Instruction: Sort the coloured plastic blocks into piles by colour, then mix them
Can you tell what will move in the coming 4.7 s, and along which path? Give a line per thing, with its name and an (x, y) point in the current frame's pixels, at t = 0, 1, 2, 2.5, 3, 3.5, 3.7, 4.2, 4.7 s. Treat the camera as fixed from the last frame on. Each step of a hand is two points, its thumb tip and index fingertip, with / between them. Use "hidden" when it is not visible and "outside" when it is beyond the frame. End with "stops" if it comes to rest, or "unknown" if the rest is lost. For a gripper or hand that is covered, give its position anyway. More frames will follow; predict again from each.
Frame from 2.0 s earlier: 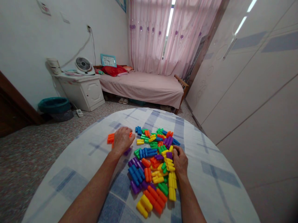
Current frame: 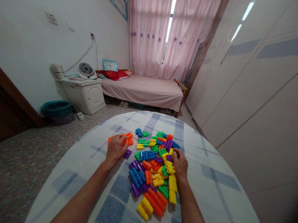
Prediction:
orange plastic block: (161, 140) (160, 139) (118, 137) (120, 137) (120, 137) (120, 137) (120, 137) (120, 137) hidden
orange plastic block: (120, 149) (120, 149) (120, 149) (133, 146) (134, 146) (133, 144) stops
left hand: (127, 142)/(128, 138) (159, 139)/(159, 139) (121, 137)/(121, 138) (131, 152)/(130, 151) (128, 155)/(130, 152) (131, 157)/(132, 155) (130, 158)/(129, 158) (135, 155)/(133, 154) (130, 139)/(128, 135)

